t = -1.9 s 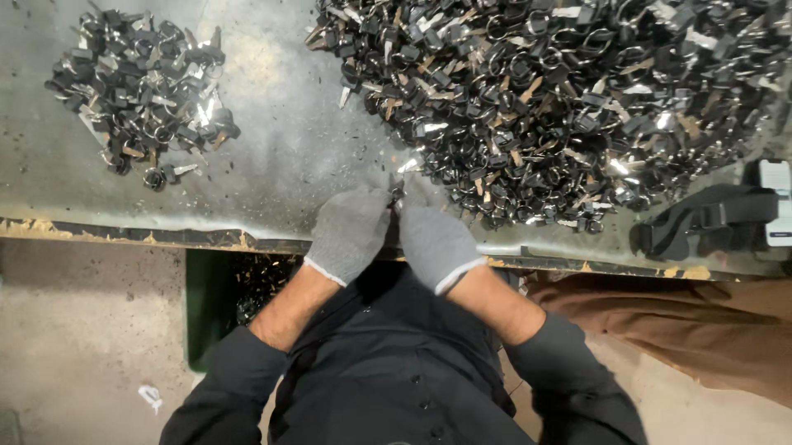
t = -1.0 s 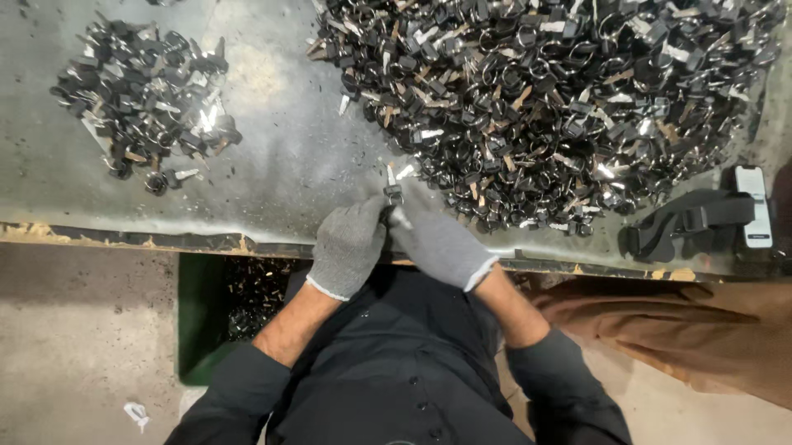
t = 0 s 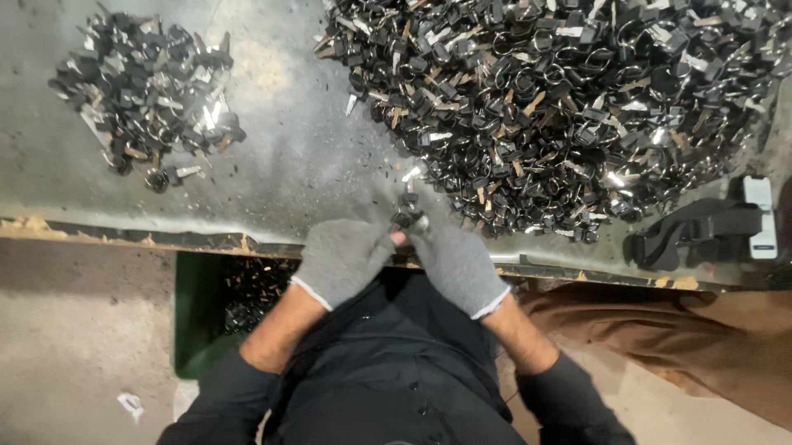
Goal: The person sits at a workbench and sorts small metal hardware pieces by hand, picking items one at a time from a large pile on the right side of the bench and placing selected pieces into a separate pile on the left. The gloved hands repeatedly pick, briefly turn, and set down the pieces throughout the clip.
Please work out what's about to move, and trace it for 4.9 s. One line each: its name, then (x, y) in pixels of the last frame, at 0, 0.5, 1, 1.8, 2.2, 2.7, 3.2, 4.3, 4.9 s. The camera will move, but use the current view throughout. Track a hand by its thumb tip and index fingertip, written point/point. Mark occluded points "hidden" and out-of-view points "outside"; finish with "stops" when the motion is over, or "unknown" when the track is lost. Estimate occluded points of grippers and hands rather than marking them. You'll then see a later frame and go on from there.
small blade tool with tape-wrapped handle: (421, 224) (427, 224) (406, 219) (407, 216) (407, 215) (432, 214) (412, 218) stops
black-headed keys on a ring: (406, 210) (403, 206) (399, 207) (398, 202) (230, 147) stops
black-headed keys on a ring: hidden hidden hidden hidden (408, 162) (406, 209) (399, 206) (409, 197) (403, 199)
left hand: (391, 234)/(376, 225) (397, 214)/(396, 198) (387, 216)/(388, 202) (380, 207)/(377, 209) (419, 168)/(413, 147) (393, 218)/(394, 202) (383, 216)/(383, 191) (401, 196)/(405, 180) (390, 217)/(393, 196)
right hand: (411, 240)/(424, 191) (418, 239)/(431, 192) (407, 231)/(419, 211) (405, 221)/(412, 210) (406, 233)/(425, 183) (423, 225)/(428, 218) (404, 227)/(424, 212) (413, 233)/(426, 224) (408, 228)/(423, 224)

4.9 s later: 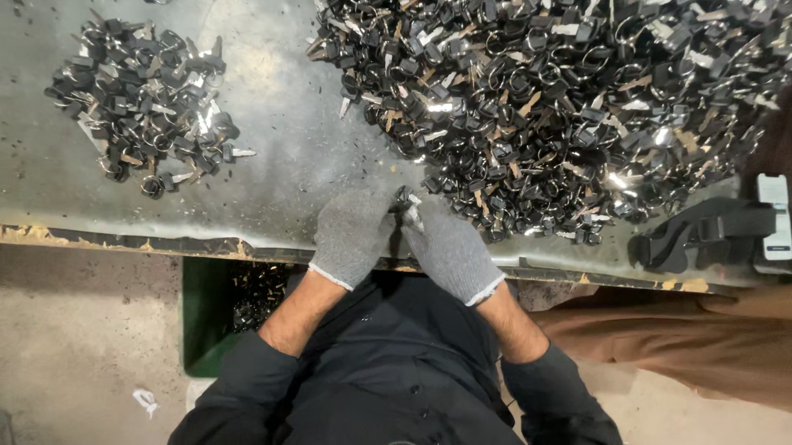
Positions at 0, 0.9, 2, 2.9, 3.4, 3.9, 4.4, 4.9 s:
black-headed keys on a ring: (402, 200) (403, 200) (404, 208) (408, 204) (230, 165) stops
black-headed keys on a ring: hidden hidden hidden hidden (424, 180) (410, 194) stops
left hand: (390, 218)/(392, 198) (385, 216)/(395, 196) (388, 225)/(382, 226) (388, 228)/(391, 206) (419, 177)/(425, 157) (389, 216)/(391, 202) stops
right hand: (408, 230)/(424, 225) (417, 229)/(423, 218) (410, 223)/(432, 211) (417, 229)/(432, 197) (409, 240)/(427, 208) (410, 227)/(421, 216) (428, 222)/(427, 213) (415, 224)/(429, 215)

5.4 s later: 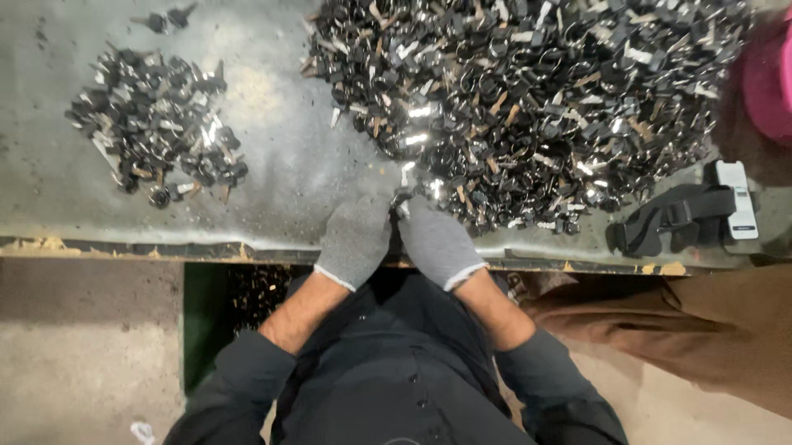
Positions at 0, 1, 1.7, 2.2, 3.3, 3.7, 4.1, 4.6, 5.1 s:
small blade tool with tape-wrapped handle: (403, 210) (426, 216) (408, 223) hidden (411, 229) (401, 218) (404, 216) (400, 256) (414, 231)
black-headed keys on a ring: (401, 197) (390, 212) (400, 206) (398, 210) (246, 148) stops
left hand: (385, 218)/(387, 205) (384, 230)/(375, 213) (384, 227)/(384, 218) (385, 221)/(385, 215) (391, 214)/(399, 189) (385, 222)/(387, 210) (386, 220)/(390, 211) (399, 220)/(412, 207) (389, 223)/(380, 205)
right hand: (406, 226)/(419, 219) (416, 230)/(426, 215) (406, 236)/(418, 211) (411, 227)/(416, 216) (410, 249)/(416, 222) (407, 228)/(417, 217) (415, 227)/(423, 222) (403, 266)/(410, 252) (411, 245)/(424, 227)

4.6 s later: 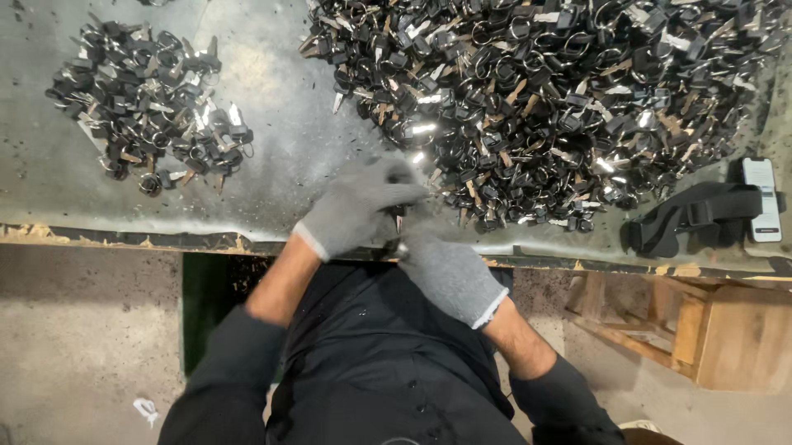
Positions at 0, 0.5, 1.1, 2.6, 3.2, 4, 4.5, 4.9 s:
small blade tool with tape-wrapped handle: (402, 248) (418, 223) hidden hidden (413, 214) (416, 227) (416, 211) (411, 212)
black-headed keys on a ring: (398, 210) (405, 202) (401, 200) (406, 198) (323, 200) (193, 203) stops
left hand: (402, 212)/(416, 200) (392, 214)/(383, 195) (388, 212)/(389, 201) (387, 221)/(383, 224) (370, 182)/(367, 184) (368, 193)/(375, 178) (386, 218)/(387, 200) (392, 226)/(388, 217)
right hand: (405, 259)/(412, 244) (414, 237)/(428, 218) (415, 225)/(418, 209) (420, 228)/(423, 214) (408, 227)/(424, 192) (416, 244)/(417, 206) (409, 230)/(424, 182) (411, 224)/(426, 214)

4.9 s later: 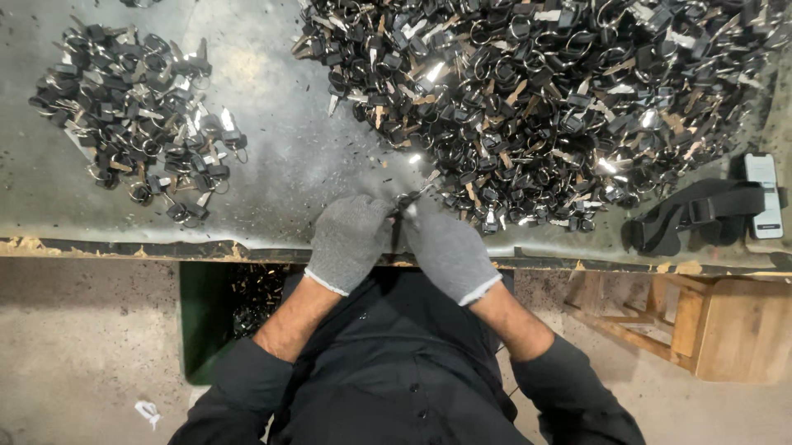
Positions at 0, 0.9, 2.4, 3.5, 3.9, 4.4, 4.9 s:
left hand: (391, 227)/(386, 219) (387, 218)/(385, 204) (388, 218)/(390, 212) (390, 215)/(391, 196) (389, 217)/(391, 205) (383, 218)/(395, 197) (387, 223)/(382, 222)
right hand: (410, 225)/(425, 214) (406, 226)/(420, 213) (419, 220)/(427, 197) (409, 230)/(417, 216) (412, 219)/(423, 195) (408, 229)/(414, 219) (421, 233)/(429, 219)

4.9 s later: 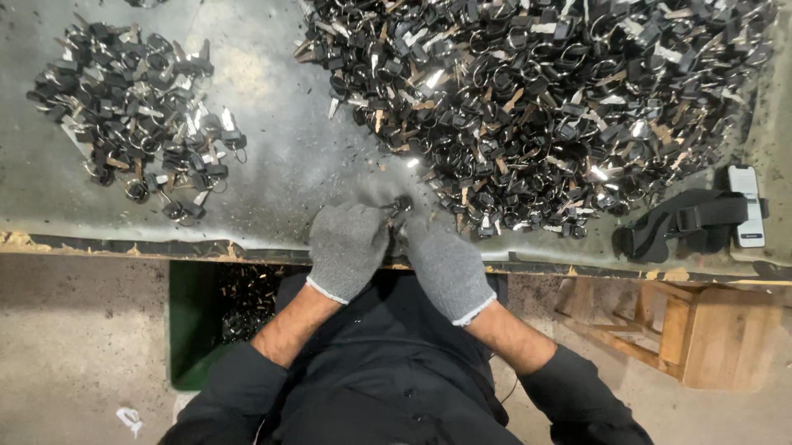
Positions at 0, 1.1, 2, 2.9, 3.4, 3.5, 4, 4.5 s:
small blade tool with tape-wrapped handle: hidden (408, 217) (493, 260) (511, 276) (469, 254) (449, 241) (409, 233) (410, 215)
black-headed keys on a ring: (400, 206) hidden (232, 142) stops
black-headed keys on a ring: hidden hidden (404, 196) (400, 208) (401, 209) (401, 210) (390, 207) (392, 201)
left hand: (383, 227)/(379, 225) (362, 192)/(356, 192) (388, 213)/(391, 194) (388, 218)/(390, 200) (388, 221)/(386, 205) (389, 222)/(386, 202) (384, 223)/(381, 199) (384, 226)/(381, 216)
right hand: (416, 238)/(425, 224) (401, 234)/(408, 197) (503, 269)/(479, 259) (484, 299)/(491, 275) (440, 263)/(456, 238) (434, 265)/(452, 223) (411, 247)/(425, 198) (403, 232)/(413, 205)

